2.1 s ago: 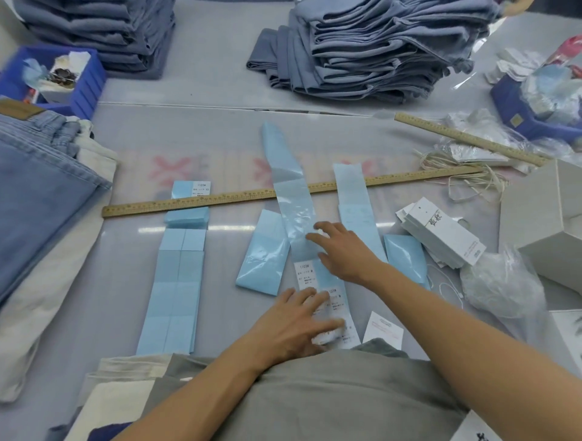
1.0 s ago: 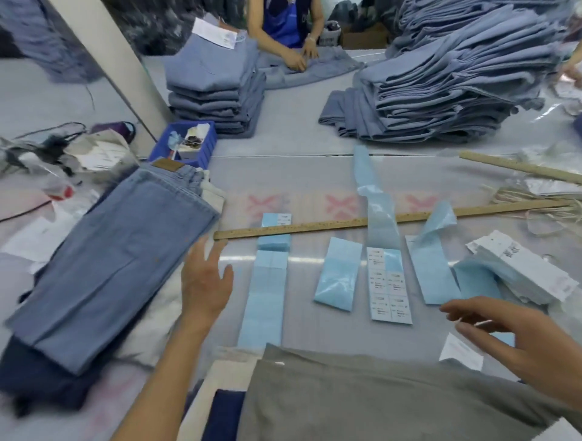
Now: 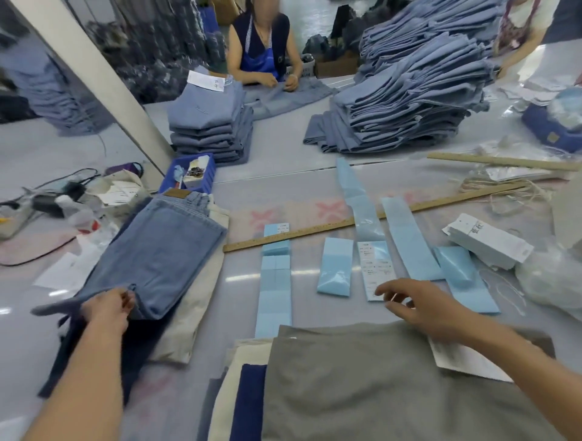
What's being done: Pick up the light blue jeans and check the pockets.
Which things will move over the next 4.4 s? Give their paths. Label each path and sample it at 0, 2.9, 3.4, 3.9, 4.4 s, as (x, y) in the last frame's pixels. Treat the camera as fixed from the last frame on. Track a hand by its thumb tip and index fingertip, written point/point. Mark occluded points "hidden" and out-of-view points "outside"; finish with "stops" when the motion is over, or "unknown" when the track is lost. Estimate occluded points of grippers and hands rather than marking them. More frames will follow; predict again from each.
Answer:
light blue jeans: (150, 255) (410, 376) (387, 369) (388, 345) outside
left hand: (126, 295)/(120, 292) (478, 396)/(493, 396) (277, 333)/(260, 348) (214, 243)/(208, 252) (257, 386)/(248, 371)
right hand: (385, 302)/(374, 296) outside (523, 318)/(522, 304) outside outside

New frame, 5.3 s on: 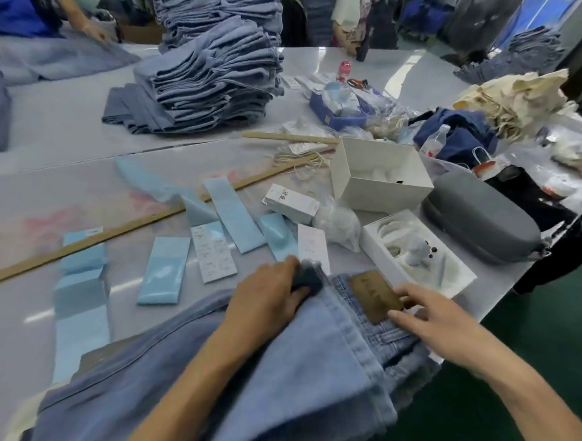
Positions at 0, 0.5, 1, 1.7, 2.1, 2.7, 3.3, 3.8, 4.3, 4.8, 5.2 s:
light blue jeans: (255, 377) (265, 355) (262, 356) (275, 369) (266, 370) (265, 363) (225, 357) (226, 353) (256, 388) (265, 397) (257, 402)
left hand: (310, 276)/(297, 262) (262, 271)/(263, 253) (282, 275)/(288, 261) (305, 283)/(320, 269) (344, 268)/(337, 253) (300, 236)/(304, 239) (359, 315)/(375, 317) (372, 305)/(384, 306) (352, 320)/(347, 326) (353, 321)/(347, 328) (322, 274)/(331, 278)
right hand: (384, 309)/(382, 299) (351, 341)/(336, 311) (340, 338)/(331, 308) (385, 298)/(388, 264) (359, 334)/(366, 300) (382, 346)/(374, 349) (388, 348)/(379, 341) (370, 335)/(378, 349) (381, 321)/(372, 314) (384, 326)/(373, 309) (402, 319)/(394, 309)

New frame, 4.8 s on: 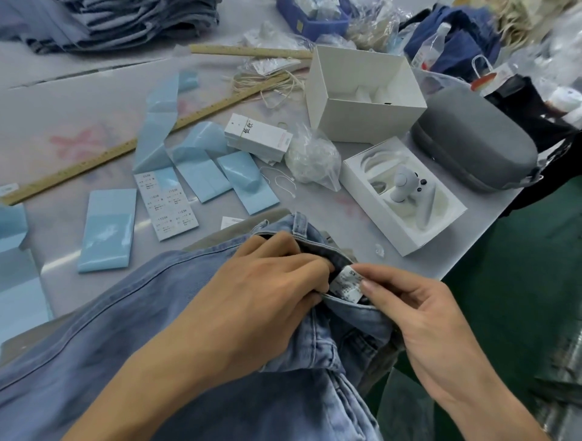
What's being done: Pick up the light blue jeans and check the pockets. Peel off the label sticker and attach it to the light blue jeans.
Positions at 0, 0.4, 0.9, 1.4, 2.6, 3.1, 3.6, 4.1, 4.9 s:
light blue jeans: (218, 382) (221, 379) (209, 338) (278, 283) stops
small white label sticker: (8, 189) (8, 189) (8, 189) (8, 189) (8, 189) outside outside outside (311, 149)
long blue sticker backing strip: (18, 277) (18, 277) (18, 277) (18, 277) (29, 283) (34, 284) (51, 286) (48, 287) (15, 273)
left hand: (324, 286)/(317, 294) (274, 231)/(288, 235) (322, 286)/(338, 280) outside (23, 251)/(7, 241) (2, 246)/outside (10, 267)/(11, 237) outside/(11, 236) (242, 154)/(253, 154)
right hand: (365, 288)/(350, 266) (388, 272)/(378, 263) (308, 161)/(288, 137) (139, 232)/(138, 235) (27, 217)/(20, 206) (13, 218)/(15, 219) (17, 213)/(14, 216) (8, 148)/(6, 149) (329, 161)/(330, 157)

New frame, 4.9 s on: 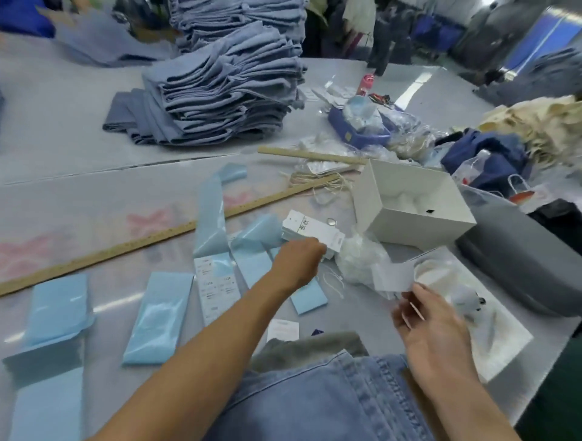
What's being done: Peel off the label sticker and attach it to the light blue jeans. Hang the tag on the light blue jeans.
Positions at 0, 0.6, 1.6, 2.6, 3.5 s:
small white label sticker: (393, 276) (397, 280) (440, 289) outside outside
white hang tag with black calligraphy: (314, 231) (305, 224) (360, 352) outside outside
left hand: (305, 256)/(314, 256) (327, 239)/(331, 240) (371, 403)/(371, 413) outside outside
right hand: (408, 288)/(411, 286) (403, 292)/(403, 290) (442, 294)/(445, 292) outside outside

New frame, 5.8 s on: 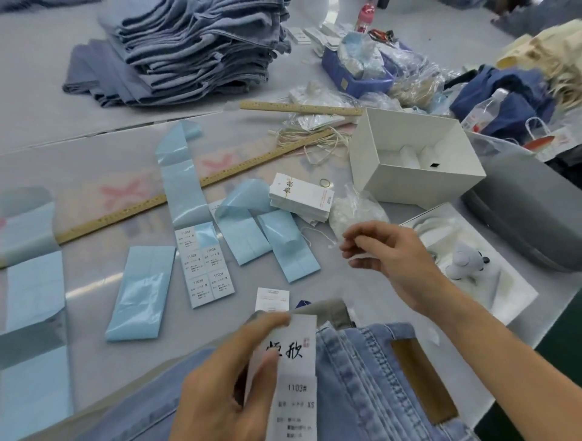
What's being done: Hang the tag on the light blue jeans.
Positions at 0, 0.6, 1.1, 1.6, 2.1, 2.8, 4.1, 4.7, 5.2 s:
light blue jeans: (332, 391) (332, 391) (332, 391) (332, 391) (332, 391) (332, 391) outside outside outside
small white label sticker: (296, 407) outside (300, 438) outside outside outside hidden outside outside
white hang tag with black calligraphy: (286, 382) (305, 439) outside outside outside outside outside outside outside
thin white tag string: (333, 242) (332, 332) (309, 341) (286, 345) (282, 363) (272, 410) outside outside outside
left hand: (290, 348)/(300, 326) (285, 377)/(284, 361) (251, 374)/(250, 365) (263, 384)/(255, 372) (276, 396)/(277, 375) (242, 414)/(208, 412) outside (477, 440)/(448, 432) (472, 433)/(468, 410)
right hand: (357, 241)/(345, 239) (358, 326)/(348, 323) (312, 345)/(312, 338) (300, 353)/(296, 343) (298, 371)/(295, 370) (296, 398)/(277, 387) (554, 438)/(548, 433) outside outside

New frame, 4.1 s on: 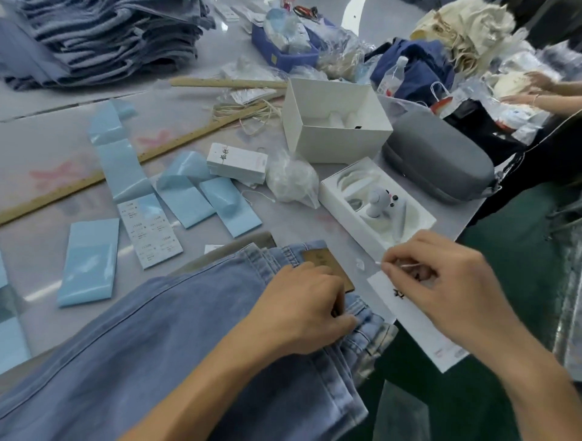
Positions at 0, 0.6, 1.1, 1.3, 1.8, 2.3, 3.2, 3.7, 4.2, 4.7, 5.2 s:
light blue jeans: (200, 350) (189, 356) (194, 352) (195, 348) (190, 347) (185, 353) stops
small white label sticker: hidden (400, 368) (378, 379) (374, 379) (375, 370) (376, 361) (377, 363) (374, 362) (372, 361) stops
white hang tag with black calligraphy: (418, 320) (388, 363) (369, 372) (364, 369) (355, 370) (367, 364) (369, 367) (364, 362) (363, 361) stops
thin white tag string: (400, 265) (390, 299) (376, 307) (373, 304) (359, 305) (336, 284) (328, 284) (325, 288) (328, 277) stops
left hand: (362, 311)/(337, 305) (343, 285)/(327, 286) (337, 278)/(336, 267) (333, 279)/(337, 271) (338, 285)/(336, 263) (318, 264)/(309, 259) (306, 252)/(290, 248) (312, 261)/(300, 249) (322, 272)/(311, 250) (322, 271)/(303, 259) (317, 267)/(301, 257)
right hand: (384, 269)/(383, 269) (363, 298)/(365, 299) (351, 298)/(354, 302) (350, 296)/(350, 297) (341, 297)/(342, 301) (360, 306)/(360, 301) (350, 308)/(341, 283) (342, 290)/(332, 278) (336, 281)/(330, 268) (337, 275)/(328, 262) (340, 279)/(332, 268)

